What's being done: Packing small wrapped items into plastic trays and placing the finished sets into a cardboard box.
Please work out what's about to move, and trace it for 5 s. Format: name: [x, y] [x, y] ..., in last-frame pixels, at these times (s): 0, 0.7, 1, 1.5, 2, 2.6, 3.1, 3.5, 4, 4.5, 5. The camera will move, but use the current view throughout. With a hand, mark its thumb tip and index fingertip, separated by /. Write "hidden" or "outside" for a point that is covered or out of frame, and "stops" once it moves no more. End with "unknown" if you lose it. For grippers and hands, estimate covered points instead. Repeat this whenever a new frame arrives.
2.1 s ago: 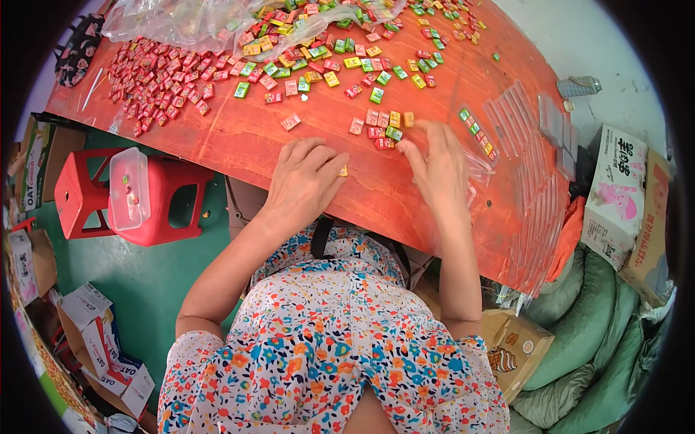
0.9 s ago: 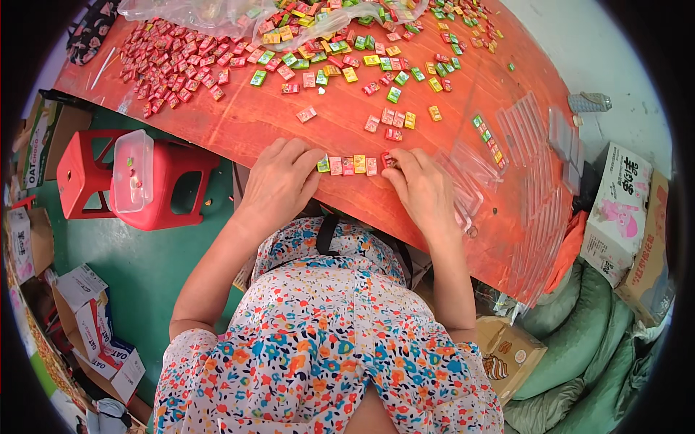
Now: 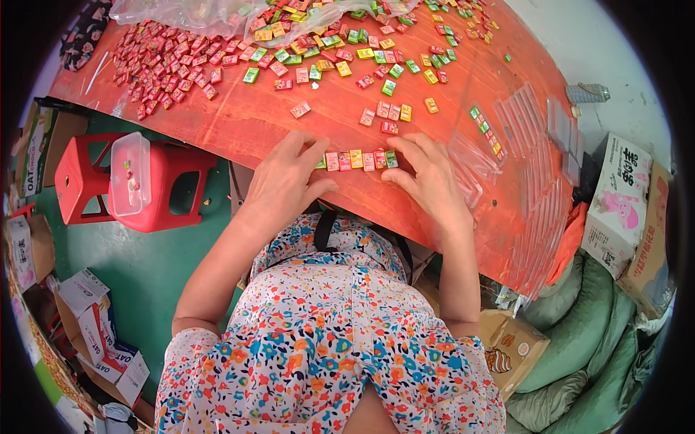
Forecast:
row of wrapped candies: [356, 159] [416, 156] [476, 159] [477, 160] [473, 158] [483, 143] stops
left hand: [328, 183]/[325, 142] [388, 158]/[393, 139] [458, 159]/[463, 144] [450, 179]/[472, 139] [443, 198]/[460, 139] [394, 146]/[395, 101] [364, 121]/[369, 102] [371, 120]/[371, 108] [347, 131]/[346, 118] [365, 134]/[368, 111] [370, 142]/[361, 122]
right hand: [386, 174]/[392, 144] [416, 172]/[425, 155] [475, 174]/[482, 159] [473, 177]/[486, 156] [455, 186]/[478, 157] [439, 148]/[456, 122] [419, 123]/[417, 102] [410, 125]/[409, 104] [374, 108]/[381, 92] [395, 142]/[401, 125] [397, 125]/[399, 115]

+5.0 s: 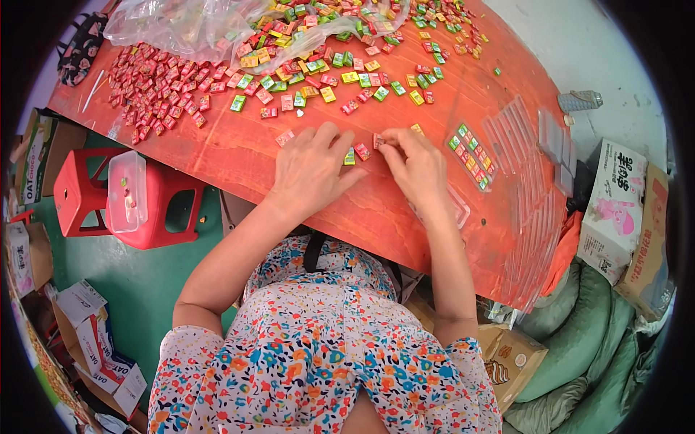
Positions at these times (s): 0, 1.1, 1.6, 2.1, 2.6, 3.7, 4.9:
row of wrapped candies: [355, 155] [362, 158] [362, 159] [361, 159] [359, 159] [459, 175] [439, 192]
left hand: [355, 167]/[345, 147] [345, 175]/[343, 143] [339, 177]/[340, 151] [313, 151]/[323, 121] [343, 113]/[345, 106] [433, 169]/[439, 156] [403, 229]/[429, 167]
right hand: [382, 148]/[384, 139] [383, 170]/[375, 139] [380, 169]/[375, 145] [381, 170]/[377, 143] [379, 170]/[376, 143] [458, 188]/[465, 171] [421, 229]/[447, 195]

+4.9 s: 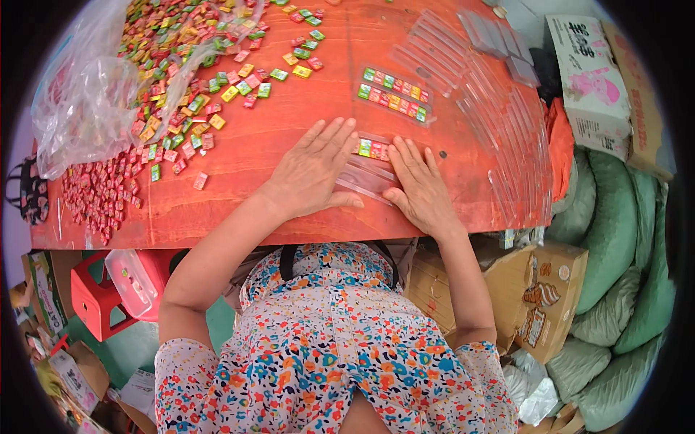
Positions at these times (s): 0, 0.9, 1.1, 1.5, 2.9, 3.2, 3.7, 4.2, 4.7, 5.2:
row of wrapped candies: [374, 150] [399, 123] stops
left hand: [359, 202]/[354, 130] [231, 180]/[181, 150] [258, 192]/[199, 164] [238, 205]/[239, 181] [256, 191]/[248, 176] [255, 161]/[250, 146] [244, 192]/[238, 181] [236, 210]/[226, 193] [251, 200]/[234, 175] [243, 199]/[234, 170]
right hand: [380, 193]/[392, 146] [223, 147]/[212, 111] [241, 172]/[217, 142] [284, 159]/[274, 141] [294, 162]/[279, 149] [287, 144]/[273, 131] [304, 166]/[290, 146] [301, 171]/[284, 144] [295, 175]/[280, 148] [284, 177]/[273, 159]

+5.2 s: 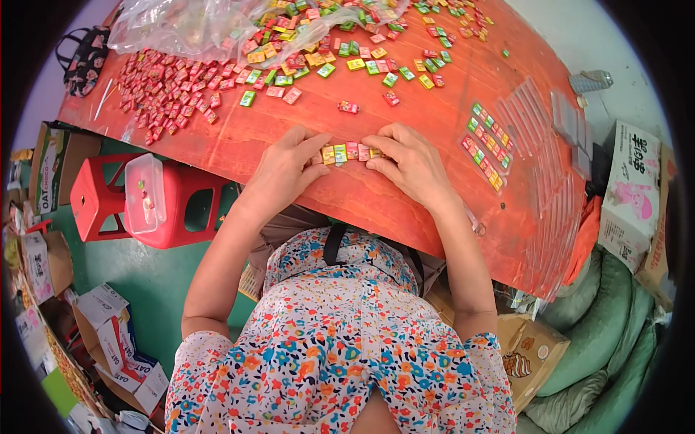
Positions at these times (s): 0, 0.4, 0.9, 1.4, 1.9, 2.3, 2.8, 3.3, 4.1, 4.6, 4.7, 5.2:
clear plastic tray: [489, 143] [489, 143] [489, 143] [489, 143] [489, 143] [489, 143] [489, 143] [489, 143] [489, 143] [487, 136] [485, 134] [490, 128]
clear plastic tray: [482, 163] [482, 163] [482, 163] [482, 163] [482, 163] [482, 163] [482, 163] [482, 163] [478, 164] [483, 143] [481, 141] [489, 129]
clear plastic tray: hidden hidden hidden [467, 209] [467, 209] [467, 209] [467, 209] [462, 205] [489, 165] [491, 145] [489, 142] [500, 130]
row of wrapped candies: [351, 153] [354, 154] [348, 153] [348, 153] [445, 198] [443, 202] [438, 206] [438, 199] [473, 161] [476, 141] [475, 139] [485, 125]
left hand: [323, 166]/[327, 136] [317, 117]/[318, 92] [314, 160]/[309, 140] [325, 165]/[328, 140] [427, 195]/[438, 183] [418, 206]/[439, 180] [408, 246]/[444, 190] [414, 167]/[411, 155] [456, 135]/[448, 119] [466, 115]/[452, 103] [465, 115]/[452, 105] [468, 94]/[448, 87]
right hand: [370, 164]/[367, 143] [372, 166]/[370, 144] [372, 164]/[369, 140] [365, 162]/[367, 141] [450, 215]/[460, 200] [448, 223]/[465, 208] [418, 237]/[449, 203] [467, 236]/[473, 227] [491, 182]/[500, 180] [497, 157]/[505, 158] [496, 157]/[505, 159] [499, 138]/[503, 144]

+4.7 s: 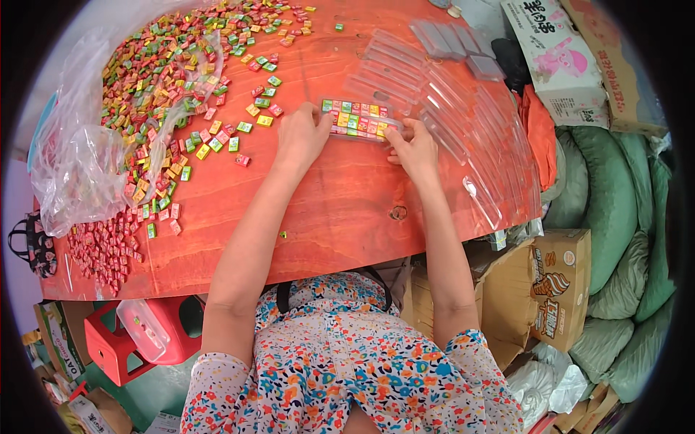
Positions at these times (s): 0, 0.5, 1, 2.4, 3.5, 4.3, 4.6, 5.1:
clear plastic tray of candies: [355, 107] [362, 106] [368, 133] [423, 313] hidden hidden hidden hidden
clear plastic tray: [356, 119] [362, 108] [372, 136] [423, 313] hidden hidden hidden hidden
clear plastic tray: [356, 128] [362, 109] [374, 136] [422, 313] hidden hidden hidden hidden
clear plastic tray: [356, 127] [365, 106] [394, 140] [430, 314] hidden hidden hidden hidden
row of wrapped candies: [356, 127] [361, 106] [366, 130] [419, 312] hidden hidden hidden hidden
bunch of empty clear trays: [384, 74] [384, 74] [384, 74] [384, 74] [384, 74] [384, 73] [382, 75] [341, 161]
left hand: [329, 115]/[315, 114] [324, 93]/[308, 98] [330, 110]/[333, 110] [383, 242]/[403, 231] [409, 264]/[419, 249] [362, 265]/[365, 248] [334, 275]/[333, 258] [279, 257]/[268, 239]
right hand: [386, 129]/[401, 122] [380, 108]/[392, 109] [399, 138]/[402, 133] [427, 316]/[425, 315] [470, 296]/[476, 289] [370, 74]/[386, 59] [370, 74]/[384, 60] [348, 158]/[352, 126]

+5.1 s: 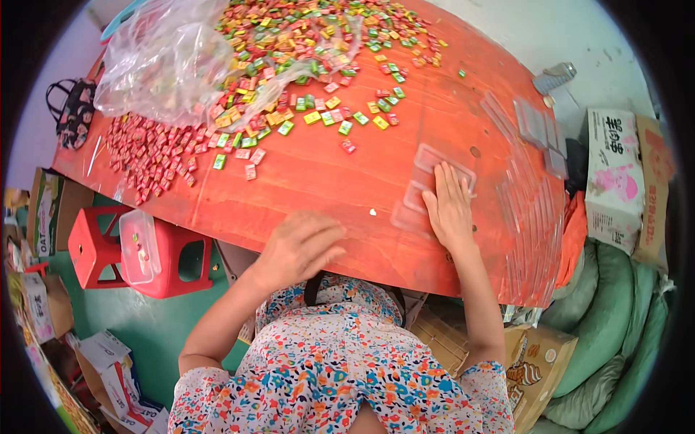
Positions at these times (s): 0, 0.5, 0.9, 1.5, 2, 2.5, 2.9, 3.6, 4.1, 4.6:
bunch of empty clear trays: [433, 192] [419, 204] stops
yellow wrapped candy: hidden hidden hidden [308, 202] [308, 202] [312, 204] [312, 205] [294, 212] [298, 211] [300, 210]
green wrapped candy: hidden hidden hidden [339, 218] [343, 204] [331, 201] stops
red wrapped candy: hidden hidden hidden hidden hidden hidden hidden hidden [355, 212] [311, 207]
left hand: [340, 249]/[340, 228] [315, 168]/[276, 122] [333, 209]/[299, 146] [291, 221]/[299, 197] [303, 214]/[297, 192] [310, 220]/[304, 193] [308, 221]/[302, 189] [294, 222]/[290, 203] stops
right hand: [426, 190]/[440, 164] [349, 96]/[356, 77] [309, 167]/[302, 133] [353, 224]/[350, 208] [347, 211]/[342, 193] [340, 207]/[331, 190] [335, 232]/[340, 210] [338, 203]/[334, 185] [352, 221]/[354, 205] [336, 213]/[335, 188]

